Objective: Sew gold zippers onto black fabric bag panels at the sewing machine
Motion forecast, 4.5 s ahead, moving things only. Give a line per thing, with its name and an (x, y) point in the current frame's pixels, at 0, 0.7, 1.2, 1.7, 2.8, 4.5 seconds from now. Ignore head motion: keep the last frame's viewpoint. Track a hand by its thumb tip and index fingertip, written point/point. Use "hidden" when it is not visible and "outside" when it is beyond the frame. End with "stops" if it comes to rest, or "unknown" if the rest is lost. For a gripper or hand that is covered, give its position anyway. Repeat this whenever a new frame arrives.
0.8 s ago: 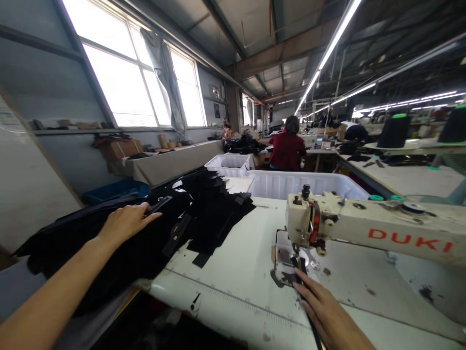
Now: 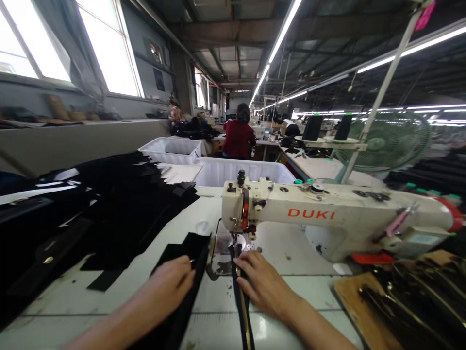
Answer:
gold zipper with black tape: (242, 303) (240, 289) (239, 288) (239, 284) (239, 281) (250, 295)
black bag panel with gold ring and clasp: (173, 292) (201, 275) (202, 275) (202, 274) (205, 269) (203, 295)
left hand: (192, 267)/(186, 287) (228, 279)/(237, 254) (228, 279)/(240, 256) (227, 279)/(239, 251) (224, 270)/(237, 245) (232, 237)/(229, 235)
right hand: (241, 279)/(233, 262) (238, 285)/(234, 265) (238, 284)/(234, 265) (243, 264)/(233, 251) (245, 258)/(235, 245) (288, 244)/(288, 249)

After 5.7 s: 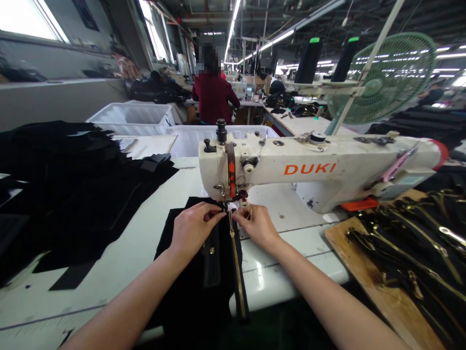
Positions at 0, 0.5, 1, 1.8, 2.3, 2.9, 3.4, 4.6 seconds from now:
black bag panel with gold ring and clasp: (195, 266) (191, 265) (195, 259) (191, 259) (194, 255) (194, 260) (194, 263) (193, 258)
right hand: (235, 216)/(235, 221) (236, 217)/(239, 222) (225, 212)/(230, 228) unknown

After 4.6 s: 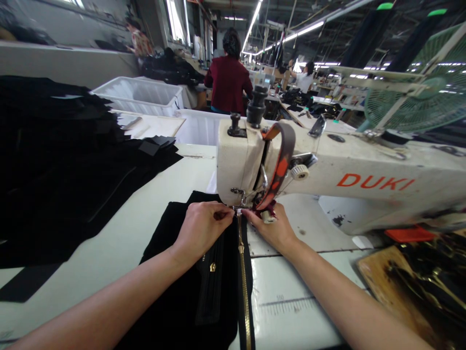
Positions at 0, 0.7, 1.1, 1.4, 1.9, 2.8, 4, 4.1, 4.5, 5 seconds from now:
gold zipper with black tape: (244, 282) (244, 281) (245, 283) (245, 281) (245, 276) (246, 276) (253, 296) (251, 294) (240, 294) (248, 299)
black bag panel with gold ring and clasp: (189, 276) (190, 275) (192, 275) (192, 272) (193, 267) (192, 270) (187, 290) (190, 292) (177, 300) (182, 287)
left hand: (232, 213)/(234, 214) (239, 224)/(237, 223) (239, 250)/(241, 224) (239, 253)/(241, 224) (238, 252)/(241, 223) (238, 257)/(243, 227) (209, 344)/(248, 312) (209, 342)/(236, 314) outside outside/(242, 323)
right hand: (246, 211)/(249, 215) (258, 201)/(258, 211) (252, 215)/(255, 217) (253, 224)/(246, 226) (246, 229)/(237, 228) (267, 207)/(264, 216) outside/(264, 335) outside/(252, 346) outside outside

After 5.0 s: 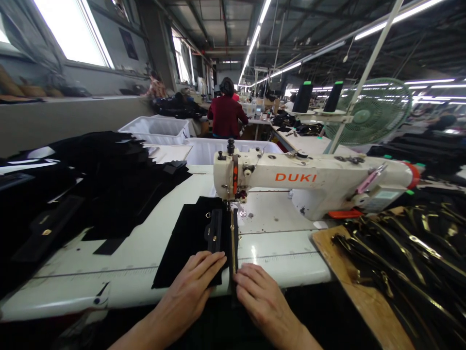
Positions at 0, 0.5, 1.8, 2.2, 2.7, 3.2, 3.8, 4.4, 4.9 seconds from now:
gold zipper with black tape: (234, 251) (233, 254) (233, 236) (233, 244) (233, 240) (233, 240) (231, 241) (231, 231) (229, 219)
black bag panel with gold ring and clasp: (196, 241) (197, 242) (199, 221) (198, 227) (198, 228) (198, 229) (195, 230) (199, 218) (200, 205)
left hand: (204, 280)/(229, 259) (204, 285)/(233, 264) (222, 247)/(241, 234) (220, 276)/(237, 237) (220, 276)/(237, 241) (225, 282)/(238, 242) (224, 283)/(236, 244) (221, 261)/(235, 227) (221, 244)/(232, 218)
right hand: (240, 292)/(234, 297) (239, 292)/(233, 300) (245, 223)/(232, 214) (238, 222)/(234, 212) (239, 218)/(235, 214) (238, 211)/(239, 213) (240, 207)/(237, 203) (240, 224)/(230, 214) (240, 227)/(227, 221)

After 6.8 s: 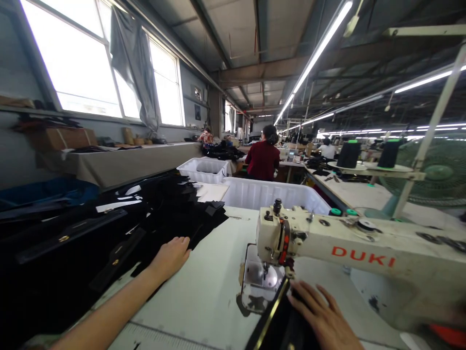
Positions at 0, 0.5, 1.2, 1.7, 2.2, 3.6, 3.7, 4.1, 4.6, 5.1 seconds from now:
gold zipper with black tape: (271, 313) (282, 327) (273, 321) (271, 319) (272, 313) (272, 308) (272, 309) (273, 315) (276, 322) (277, 312)
black bag panel with gold ring and clasp: (302, 331) (332, 332) (317, 329) (314, 323) (311, 317) (310, 309) (309, 309) (310, 313) (324, 342) (325, 331)
plain black bag panel: (162, 243) (176, 237) (234, 307) (234, 301) (234, 297) (236, 292) (236, 291) (237, 296) (233, 318) (234, 317)
left hand: (196, 250)/(193, 246) (194, 249)/(189, 250) (262, 337)/(258, 346) (262, 338)/(275, 298) (264, 346)/(274, 291) (261, 333)/(272, 282) (261, 333)/(272, 281) (264, 327)/(272, 279) outside outside/(266, 339)
right hand: (297, 320)/(279, 307) (293, 326)/(279, 303) (277, 328)/(265, 310) (283, 333)/(269, 309) (286, 326)/(270, 292) (286, 313)/(269, 282) (288, 313)/(269, 282) (288, 310)/(269, 280) outside/(275, 347) outside

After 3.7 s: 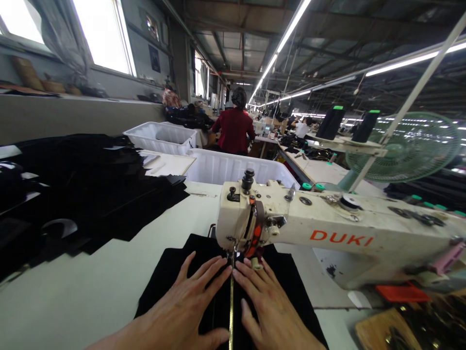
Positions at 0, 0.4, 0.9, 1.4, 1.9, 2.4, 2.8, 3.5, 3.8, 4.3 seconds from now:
gold zipper with black tape: (232, 303) (232, 310) (235, 324) (237, 313) (238, 321) (236, 325) (237, 327) (236, 321) (234, 321) (231, 295)
black bag panel with gold ring and clasp: (274, 296) (275, 299) (289, 337) (291, 325) (289, 329) (291, 340) (291, 341) (291, 338) (287, 331) (276, 300)
plain black bag panel: (186, 292) (187, 297) (173, 337) (169, 347) outside (171, 342) (171, 341) (169, 339) (171, 338) (181, 298)
left hand: (216, 333)/(234, 270) (221, 325)/(235, 267) outside outside outside outside outside outside outside outside
right hand: (250, 302)/(231, 272) (251, 298)/(231, 268) outside outside outside outside outside outside outside (225, 347)/(228, 344)

